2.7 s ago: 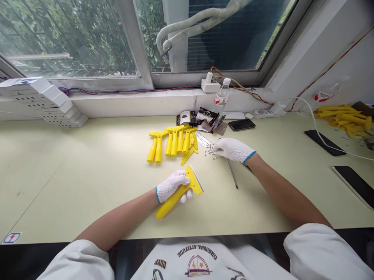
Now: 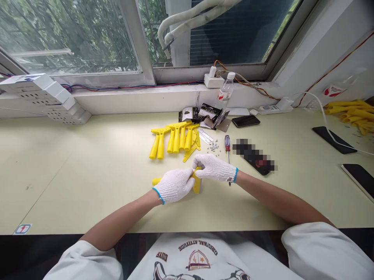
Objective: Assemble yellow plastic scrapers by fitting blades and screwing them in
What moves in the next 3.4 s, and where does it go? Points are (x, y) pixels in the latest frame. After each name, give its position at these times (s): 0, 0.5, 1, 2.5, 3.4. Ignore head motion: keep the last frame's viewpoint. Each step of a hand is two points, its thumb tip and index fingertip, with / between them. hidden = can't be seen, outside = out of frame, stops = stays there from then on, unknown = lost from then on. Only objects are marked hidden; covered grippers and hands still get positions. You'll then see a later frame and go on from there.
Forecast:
yellow plastic scraper with blade: (182, 184) (184, 175) (184, 178) (181, 177) (184, 180)
left hand: (192, 178)/(191, 181) (192, 178)/(199, 170) (192, 179)/(198, 173) (191, 177)/(196, 177) (195, 185)/(202, 176)
right hand: (199, 173)/(196, 170) (198, 169)/(201, 165) (194, 163)/(194, 167) (199, 172)/(197, 169) (202, 177)/(201, 173)

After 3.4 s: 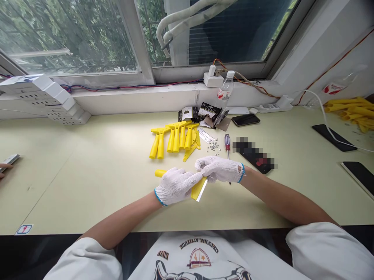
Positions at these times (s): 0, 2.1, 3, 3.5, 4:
yellow plastic scraper with blade: (185, 180) (180, 173) (187, 160) (191, 159) (192, 157)
left hand: (196, 185)/(202, 175) (189, 166)/(182, 169) (199, 160)/(197, 162) (202, 156)/(199, 161) (203, 155)/(207, 146)
right hand: (202, 177)/(201, 173) (205, 148)/(205, 152) (208, 151)/(204, 154) (212, 151)/(210, 156) (212, 152)/(208, 156)

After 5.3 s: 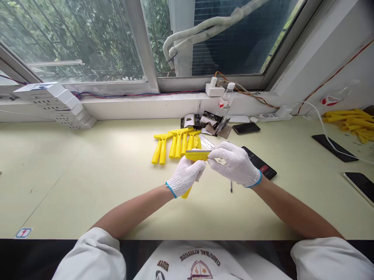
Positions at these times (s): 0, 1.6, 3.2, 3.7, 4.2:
yellow plastic scraper with blade: (193, 169) (195, 178) (190, 172) (189, 172) (184, 159)
red and purple handled screwdriver: (230, 165) (232, 157) (260, 155) (259, 168) (244, 153)
small metal screw: hidden hidden (202, 155) (203, 156) (196, 147)
left hand: (205, 166)/(200, 170) (205, 168)/(200, 171) (201, 163)/(195, 165) (200, 164)/(194, 165) (192, 155)/(186, 160)
right hand: (212, 159)/(210, 160) (224, 146)/(230, 143) (257, 159)/(264, 148) (258, 175)/(259, 176) (242, 159)/(248, 151)

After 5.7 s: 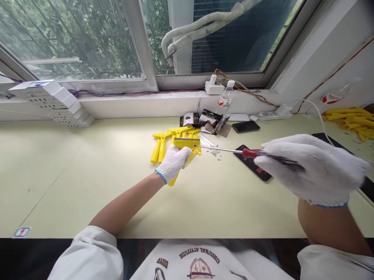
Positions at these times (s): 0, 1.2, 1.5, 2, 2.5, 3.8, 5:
yellow plastic scraper with blade: (181, 157) (186, 184) (187, 185) stops
red and purple handled screwdriver: (251, 154) (231, 161) (233, 166) (234, 160) (233, 155) (234, 159) (233, 165)
small metal screw: (195, 146) (205, 172) (206, 172) (204, 170) (203, 171) (203, 172) (205, 175)
left hand: (190, 153)/(184, 157) (201, 179)/(196, 178) (200, 179)/(196, 176) (200, 177)/(196, 175) (199, 177)/(194, 176) (199, 178)/(195, 176) (201, 179)/(204, 174)
right hand: (255, 153)/(264, 148) (230, 157)/(244, 155) (247, 166)/(244, 178) (241, 156)/(237, 161) (241, 153)/(238, 154) (240, 157)/(236, 160) (243, 165)/(238, 168)

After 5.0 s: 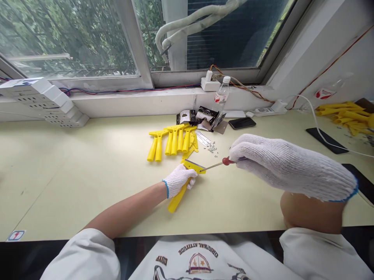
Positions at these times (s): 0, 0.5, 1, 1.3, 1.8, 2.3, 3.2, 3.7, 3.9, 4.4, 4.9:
red and purple handled screwdriver: (229, 161) (231, 163) (228, 162) (226, 162) (228, 155) (230, 162) (229, 158) (230, 158) (231, 155) (249, 138) (230, 170)
left hand: (198, 176)/(201, 171) (197, 175)/(200, 171) (198, 175)/(199, 170) (198, 175)/(198, 170) (197, 175)/(199, 170) (197, 175)/(198, 170) (197, 174)/(198, 169) (198, 174)/(198, 169) (197, 173)/(197, 169) (195, 167)/(196, 167) (195, 165)/(193, 167)

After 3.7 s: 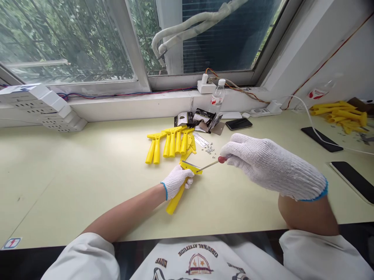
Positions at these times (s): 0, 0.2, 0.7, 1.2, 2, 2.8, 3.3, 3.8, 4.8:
yellow plastic scraper with blade: (182, 186) (182, 186) (185, 185) (184, 183) (187, 181) (187, 177) (183, 174) (178, 170) (174, 161)
red and purple handled screwdriver: (224, 159) (225, 157) (240, 140) (224, 171) stops
small metal screw: (197, 171) (196, 170) (200, 172) (202, 174) (205, 173) (206, 169) hidden hidden hidden
left hand: (195, 176)/(196, 170) (195, 175)/(195, 170) (193, 169)/(194, 169) (193, 167)/(191, 169) (196, 170)/(196, 168) (197, 166)/(196, 164) unknown
right hand: (228, 157)/(222, 160) (228, 148)/(232, 158) (244, 122)/(248, 122) (211, 146)/(219, 148) (214, 155)/(220, 156) (213, 154)/(217, 155) (208, 177)/(208, 183) (204, 177)/(205, 182) (211, 165)/(193, 162)

